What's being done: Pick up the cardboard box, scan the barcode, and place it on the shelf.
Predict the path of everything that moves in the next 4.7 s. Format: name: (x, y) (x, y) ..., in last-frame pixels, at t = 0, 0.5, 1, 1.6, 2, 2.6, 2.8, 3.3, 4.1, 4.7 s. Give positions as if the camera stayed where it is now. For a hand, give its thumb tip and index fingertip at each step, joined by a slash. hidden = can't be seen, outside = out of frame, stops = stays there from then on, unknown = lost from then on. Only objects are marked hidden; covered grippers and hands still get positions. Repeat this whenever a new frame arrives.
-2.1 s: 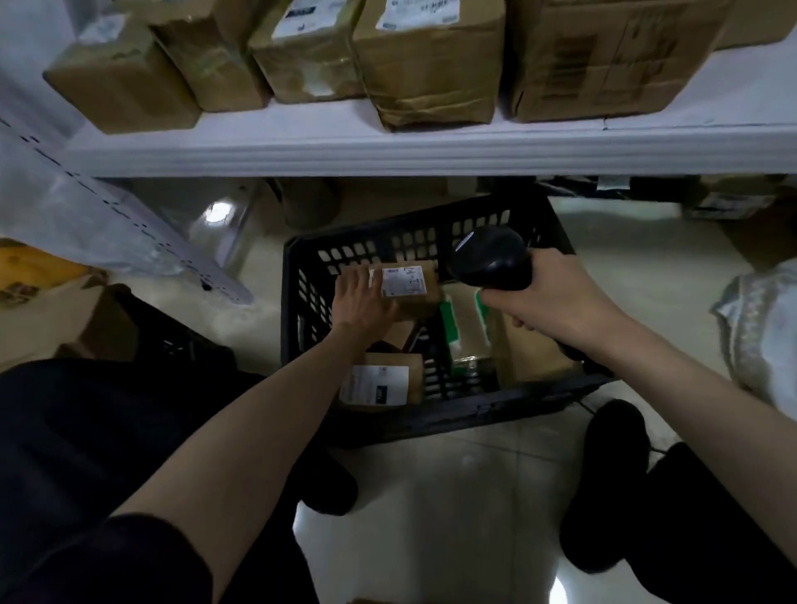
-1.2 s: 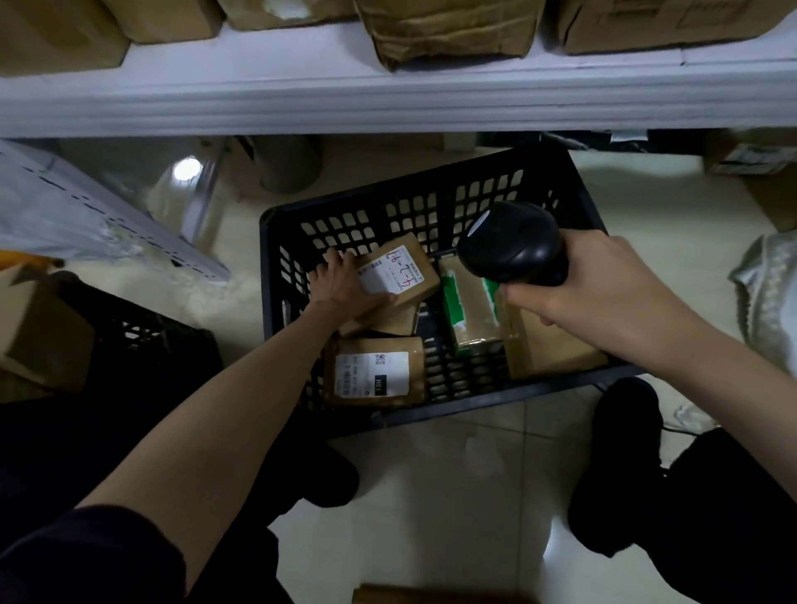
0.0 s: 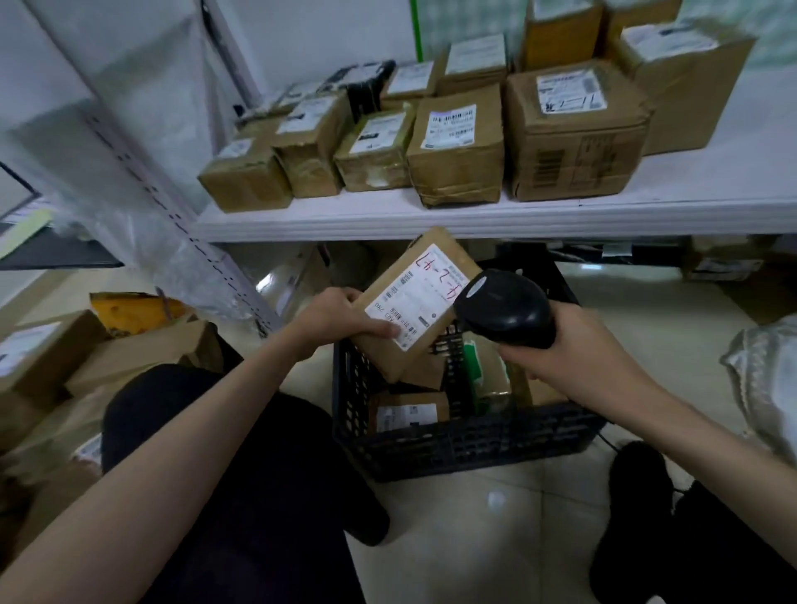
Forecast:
black handheld barcode scanner: (508, 310) (523, 307) (564, 243) (652, 107) (619, 96) (598, 121) (581, 161) (518, 279) (502, 318) (498, 320)
cardboard box marked 4-2-47 in red: (417, 303) (452, 279) (454, 247) (465, 27) (481, 16) (484, 41) stops
cardboard box with 15H label: (408, 415) (408, 415) (408, 415) (408, 415) (408, 415) (408, 415) (408, 415) (408, 415) (413, 420) (421, 425)
left hand: (396, 334)/(376, 312) (441, 325)/(399, 293) (445, 291)/(407, 267) (469, 48)/(447, 62) (494, 5)/(480, 21) (465, 8)/(429, 49) (441, 87)/(415, 114) (419, 326)/(396, 314) (415, 418)/(398, 391) (410, 430)/(404, 411)
right hand: (492, 345)/(507, 341) (507, 344)/(543, 348) (537, 284)/(562, 290) (616, 139)/(629, 164) (583, 125)/(606, 136) (565, 151)/(587, 167) (553, 190)/(570, 202) (500, 302)/(517, 308) (494, 343)/(511, 345) (488, 345)/(506, 345)

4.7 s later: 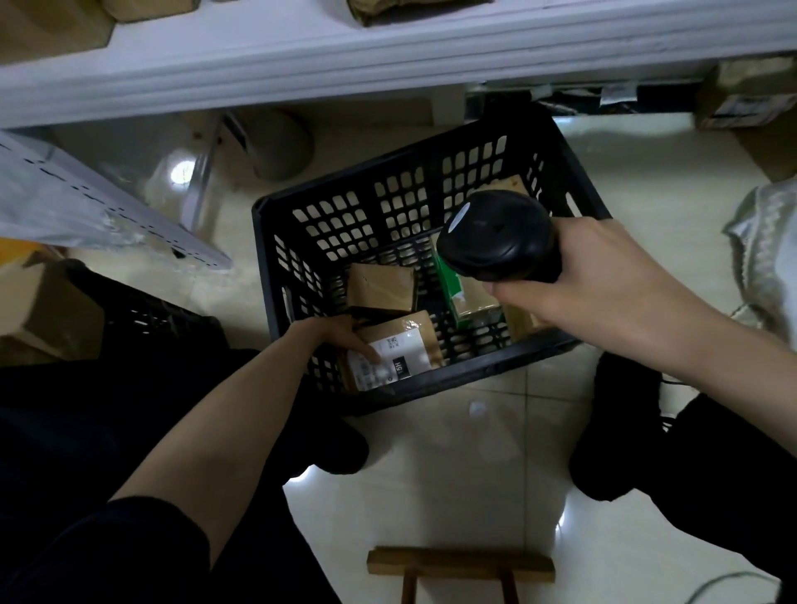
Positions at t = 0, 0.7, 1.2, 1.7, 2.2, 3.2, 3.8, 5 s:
black handheld barcode scanner: (502, 238) (529, 214) (625, 227) (593, 306) (569, 334) hidden outside (587, 25)
cardboard box with 15H label: (391, 352) (393, 318) (403, 243) (397, 181) (384, 177) hidden outside outside
left hand: (378, 360)/(368, 334) (377, 311)/(368, 314) (365, 263)/(376, 270) (385, 226)/(390, 227) (377, 223)/(372, 209) outside outside (300, 150)/(277, 136)
right hand: (485, 280)/(517, 281) (497, 263)/(536, 262) (567, 292)/(604, 326) (541, 354)/(570, 394) (519, 381)/(554, 432) outside outside (538, 109)/(565, 136)

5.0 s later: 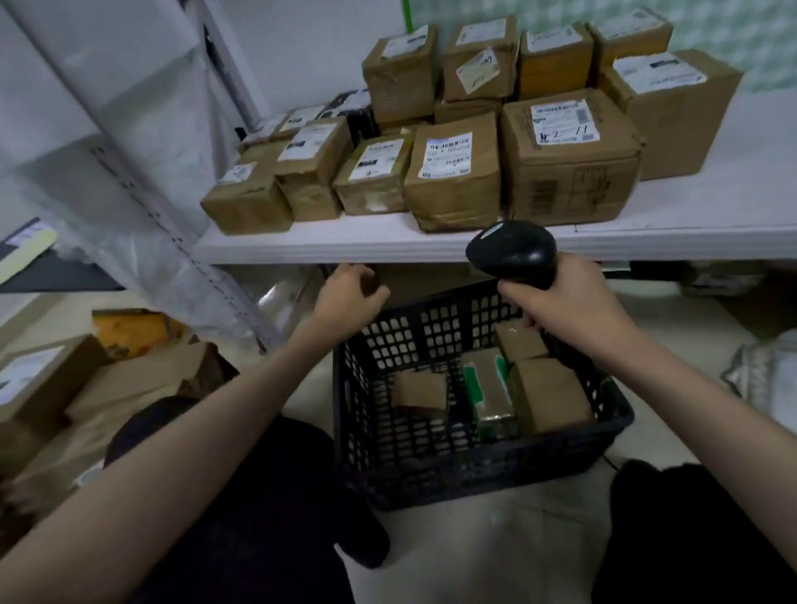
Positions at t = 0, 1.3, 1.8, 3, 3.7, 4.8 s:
black handheld barcode scanner: (516, 255) (500, 325) (504, 309) (576, 243) (564, 270) (557, 286)
small cardboard box with 010 label: (420, 392) (427, 378) (428, 362) (486, 262) (455, 237) (446, 226)
left hand: (384, 287)/(371, 279) (415, 404)/(418, 361) (422, 388)/(414, 339) (465, 295)/(449, 262) (448, 286)/(432, 265) (448, 275)/(419, 251)
right hand: (499, 282)/(512, 294) (491, 349)/(504, 355) (492, 333)/(506, 344) (529, 260)/(534, 253) (530, 292)/(531, 310) (514, 301)/(521, 320)

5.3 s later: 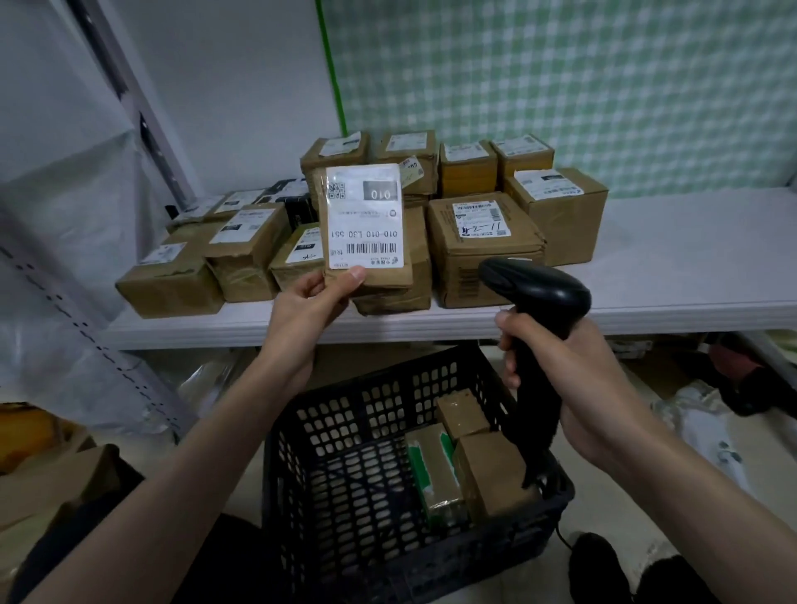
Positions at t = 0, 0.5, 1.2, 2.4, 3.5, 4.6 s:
black handheld barcode scanner: (539, 303) (400, 261) (404, 269) (537, 393) (542, 387) (508, 391)
small cardboard box with 010 label: (365, 227) (257, 138) (293, 169) (285, 177) stops
cardboard box marked 4-2-62 in red: (494, 475) (494, 475) (494, 475) (494, 475) (450, 471) (420, 411)
left hand: (363, 275)/(357, 268) (251, 141)/(242, 164) (278, 145)/(272, 169) (475, 453)/(464, 459) (448, 468)/(425, 438) (409, 419)/(392, 411)
right hand: (496, 316)/(498, 335) (373, 282)/(381, 296) (385, 294)/(397, 298) (533, 431)/(537, 423) (536, 422)/(538, 412) (501, 427)/(505, 426)

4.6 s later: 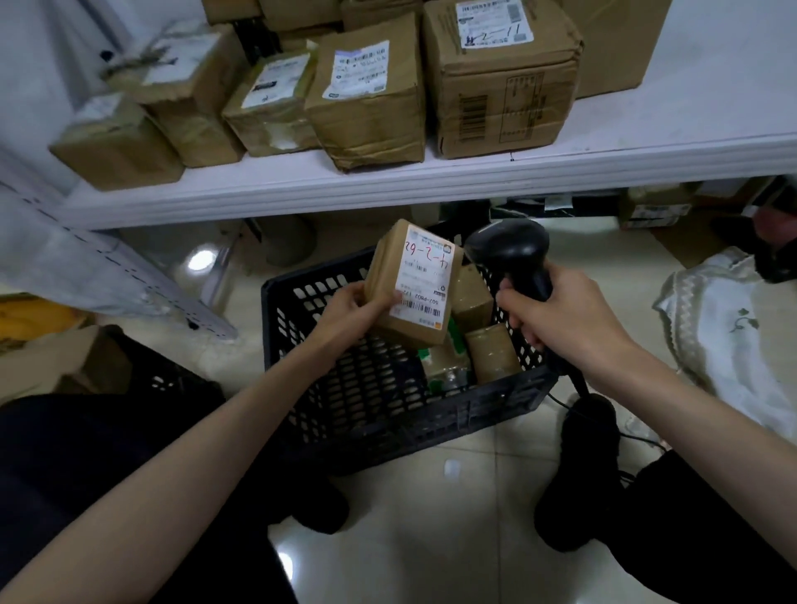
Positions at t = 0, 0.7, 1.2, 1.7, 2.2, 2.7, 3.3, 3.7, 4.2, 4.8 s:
black handheld barcode scanner: (512, 252) (428, 284) (407, 299) (409, 291) (386, 228) (302, 87) (272, 40) (291, 58) (288, 63) (422, 147)
cardboard box marked 4-2-62 in red: (415, 283) (332, 240) (324, 233) (321, 231) (284, 201) outside outside outside outside outside
left hand: (401, 290)/(385, 284) (321, 268)/(313, 266) (308, 268)/(293, 258) (308, 266)/(292, 252) (262, 241)/(268, 230) outside outside outside outside (290, 218)/(256, 174)
right hand: (500, 292)/(505, 291) (415, 330)/(421, 334) (396, 342)/(402, 350) (396, 337)/(403, 348) (374, 279)/(373, 282) (291, 139)/(295, 141) (265, 84)/(267, 85) (282, 98)/(280, 100) (277, 105)/(278, 107) (411, 194)/(408, 198)

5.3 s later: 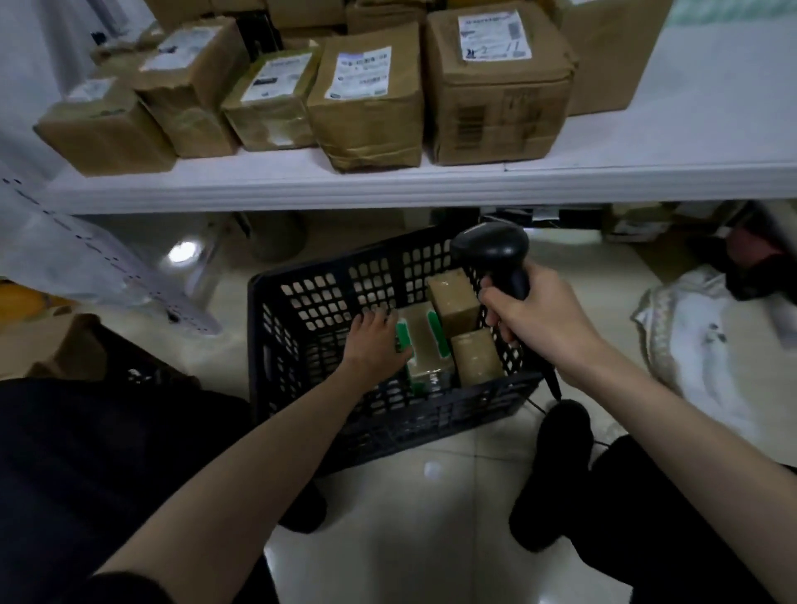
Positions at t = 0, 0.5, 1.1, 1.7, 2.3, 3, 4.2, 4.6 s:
black handheld barcode scanner: (494, 252) (519, 257) (495, 262) (479, 264) (472, 267) (453, 236) (310, 224) (314, 202)
green and white taped box: (423, 345) (416, 333) (403, 351) (380, 355) (417, 364) (402, 348) (244, 177) (230, 167)
left hand: (412, 346)/(393, 307) (457, 352)/(429, 321) (408, 360)/(389, 331) (408, 367)/(341, 359) (414, 382)/(371, 369) (388, 371)/(382, 370) (215, 253)/(182, 221) (200, 240)/(170, 212)
right hand: (486, 290)/(487, 287) (507, 293)/(508, 287) (489, 297)/(489, 292) (474, 299)/(473, 295) (470, 302)/(468, 298) (447, 274)/(447, 271) (293, 282)/(300, 297) (295, 264)/(298, 275)

